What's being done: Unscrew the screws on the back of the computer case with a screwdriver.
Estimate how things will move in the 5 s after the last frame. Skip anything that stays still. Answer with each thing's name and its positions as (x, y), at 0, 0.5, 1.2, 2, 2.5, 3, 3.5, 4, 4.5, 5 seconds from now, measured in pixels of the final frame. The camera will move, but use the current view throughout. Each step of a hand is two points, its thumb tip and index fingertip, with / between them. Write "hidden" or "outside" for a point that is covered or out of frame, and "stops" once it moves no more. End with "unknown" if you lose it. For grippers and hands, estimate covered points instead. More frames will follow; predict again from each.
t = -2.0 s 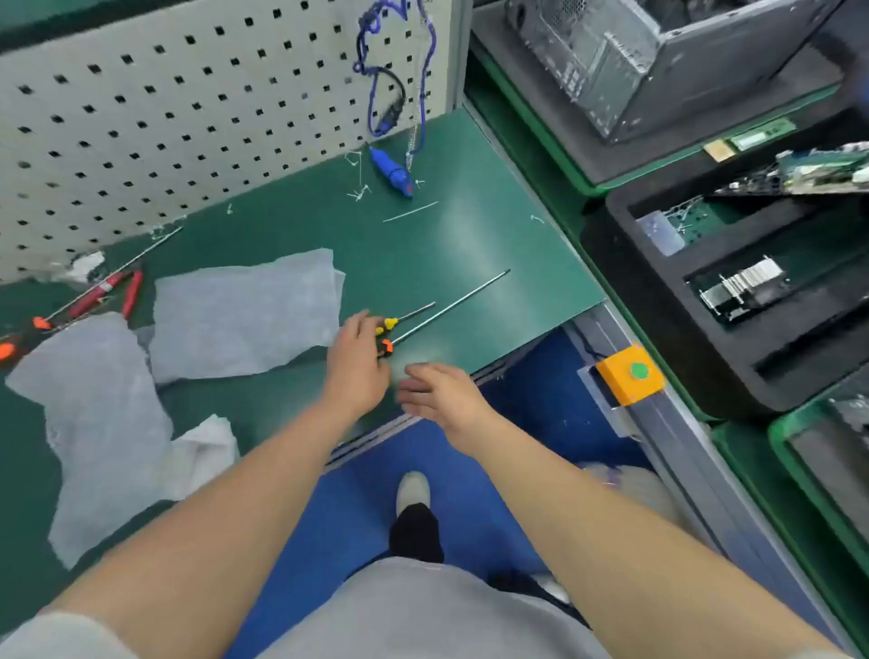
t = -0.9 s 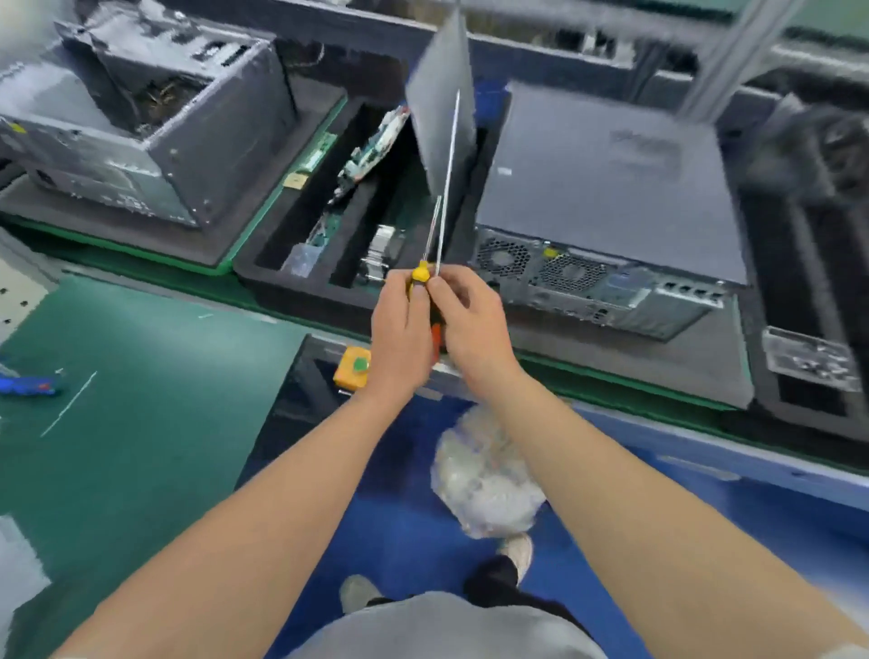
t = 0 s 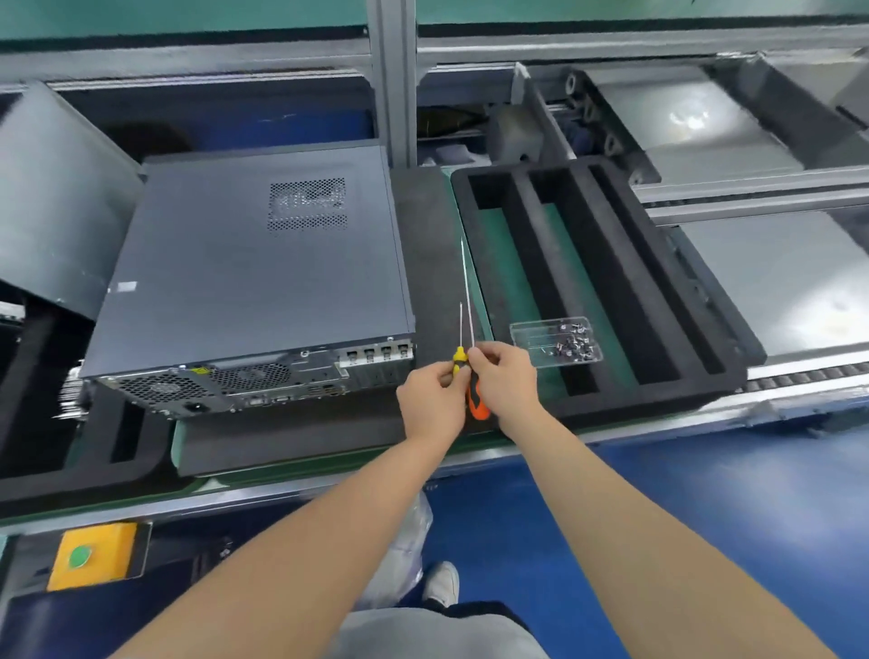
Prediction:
yellow and black screwdriver: (459, 357) (440, 371) (432, 409) (414, 409) (409, 407) (411, 400) (406, 405) (415, 396) (404, 406) (415, 399)
long orange and black screwdriver: (471, 333) (455, 341) (439, 343) stops
left hand: (467, 367)/(474, 373) (440, 376)/(441, 375) (415, 386)/(427, 379) (395, 362)/(408, 351) (396, 359)/(408, 349) (405, 354)/(413, 352) stops
right hand: (476, 349)/(468, 347) (449, 358)/(460, 358) (435, 376)/(419, 378) (408, 396)/(390, 401) (406, 396)/(387, 407) (395, 400)/(406, 371) (401, 397)/(376, 428) (404, 403)/(420, 406) (400, 382)/(380, 423) (398, 395)/(409, 430)

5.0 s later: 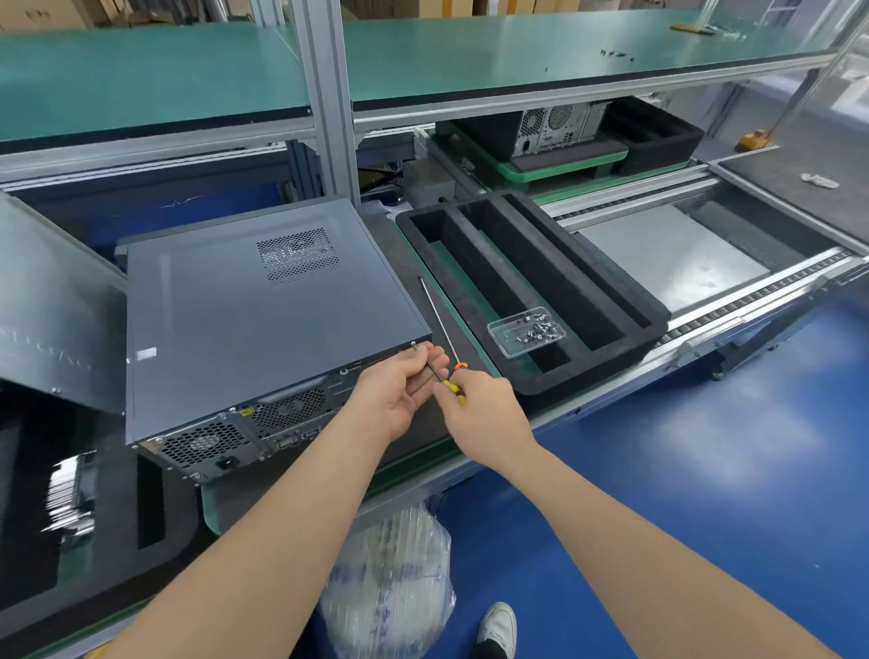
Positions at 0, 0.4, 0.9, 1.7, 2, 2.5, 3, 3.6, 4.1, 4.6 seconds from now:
right hand: (440, 382)/(456, 409) (432, 387)/(452, 404) (442, 379)/(435, 413) (449, 376)/(431, 410) (434, 388)/(436, 417) (434, 392)/(457, 394) (444, 384)/(438, 417) (434, 380)/(455, 387) (429, 390)/(441, 410) (430, 390)/(456, 388)

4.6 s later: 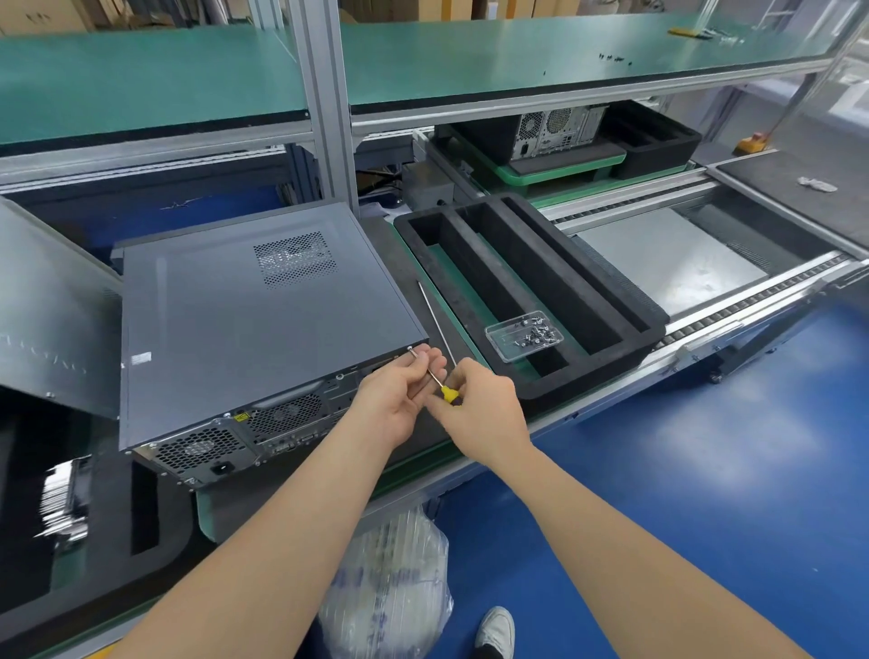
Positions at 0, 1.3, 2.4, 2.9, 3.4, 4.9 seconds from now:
yellow and black screwdriver: (447, 391) (447, 396) (444, 388) (440, 395) (445, 394) (435, 409)
left hand: (428, 361)/(433, 353) (411, 353)/(426, 351) (419, 355)/(427, 352) (420, 356)/(428, 351) (412, 354)/(426, 351) (422, 368)/(431, 356)
right hand: (426, 395)/(452, 394) (436, 406)/(461, 412) (443, 405)/(444, 387) (442, 387)/(423, 413) (430, 398)/(447, 396) (425, 398)/(419, 422)

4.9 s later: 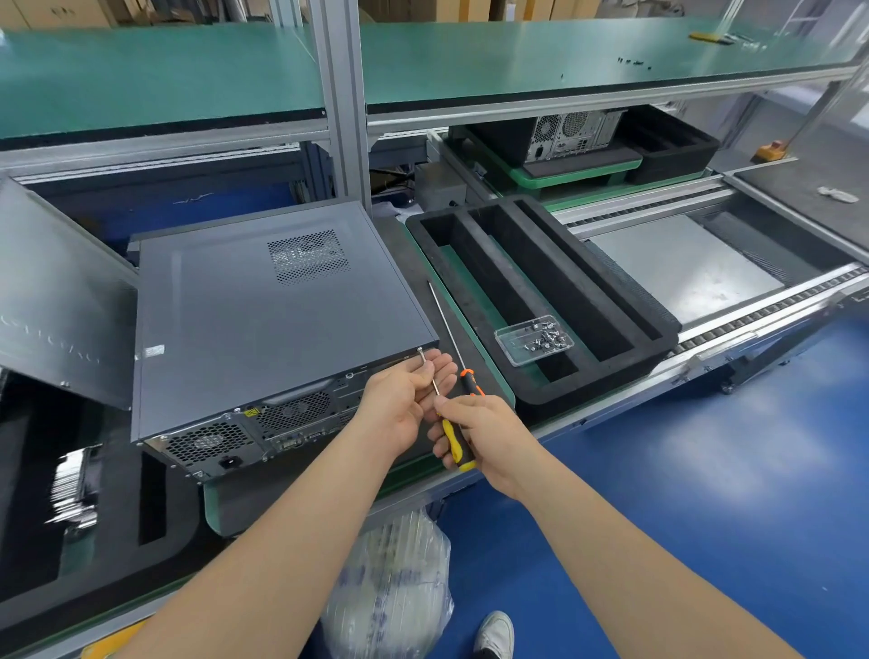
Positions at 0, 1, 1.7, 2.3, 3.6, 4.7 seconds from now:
right hand: (434, 400)/(428, 424) (441, 402)/(445, 411) (435, 400)/(440, 432) (437, 398)/(432, 428) (438, 403)/(438, 408) (435, 394)/(432, 416)

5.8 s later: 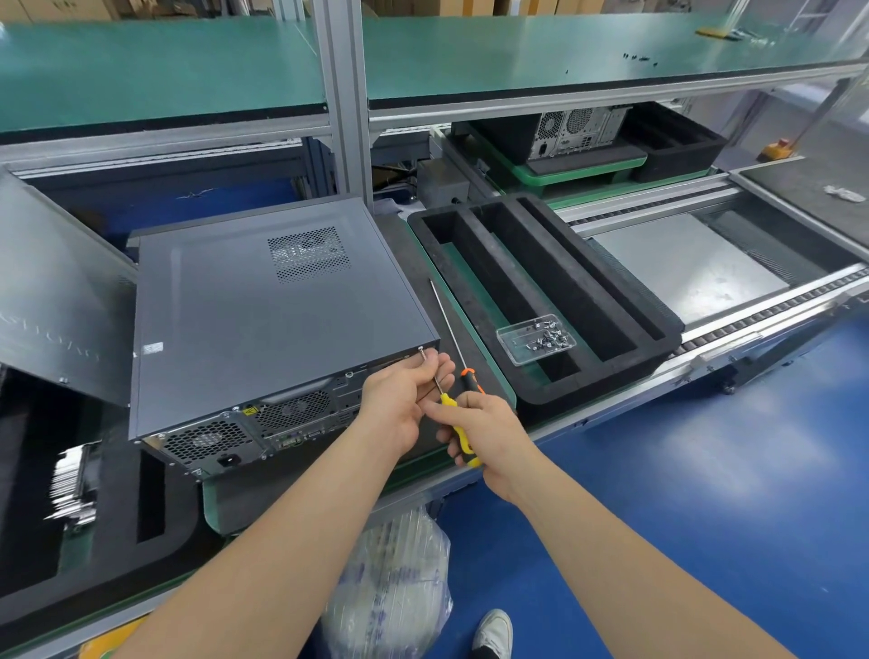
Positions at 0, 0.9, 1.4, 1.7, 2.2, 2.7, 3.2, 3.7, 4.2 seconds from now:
right hand: (425, 405)/(444, 422) (410, 426)/(440, 413) (437, 407)/(425, 427) (417, 427)/(453, 414) (443, 398)/(425, 422) (437, 403)/(431, 417) (443, 407)/(433, 419) (446, 405)/(438, 420) (450, 408)/(439, 424)

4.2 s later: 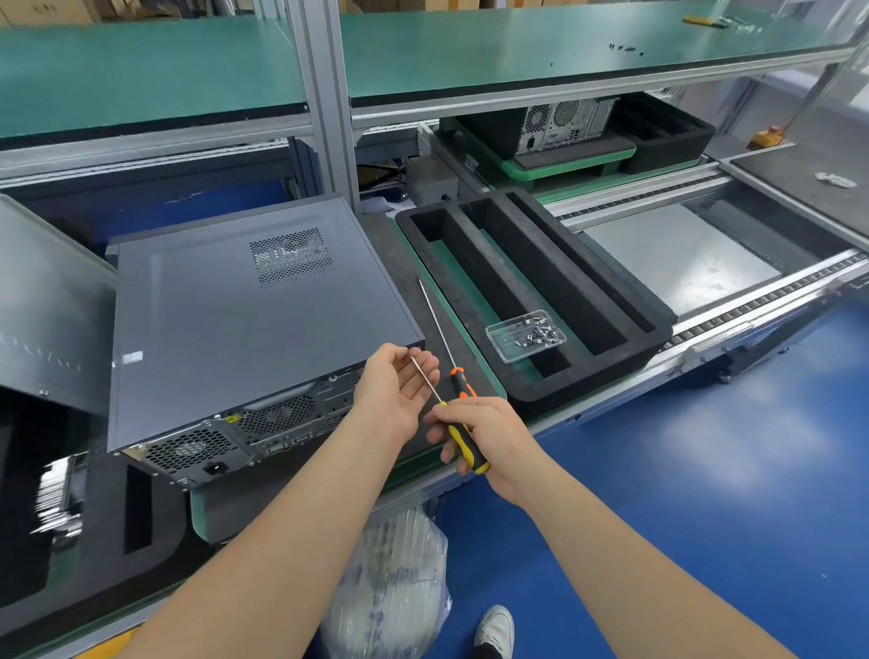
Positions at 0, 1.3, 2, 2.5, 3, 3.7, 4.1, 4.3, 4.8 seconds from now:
yellow and black screwdriver: (447, 410) (440, 399) (428, 410) stops
left hand: (409, 356)/(422, 354) (422, 369)/(423, 360) (418, 374)/(422, 362) (420, 374)/(431, 365) (415, 368)/(434, 361) (410, 376)/(431, 368) (419, 368)/(426, 369) (409, 375)/(428, 365) (413, 369)/(430, 361)
right hand: (435, 409)/(425, 425) (425, 397)/(425, 408) (428, 405)/(409, 438) (427, 405)/(412, 434) (434, 395)/(415, 431) (418, 404)/(413, 433) (427, 394)/(412, 434) (413, 411)/(431, 423) (416, 399)/(420, 431)

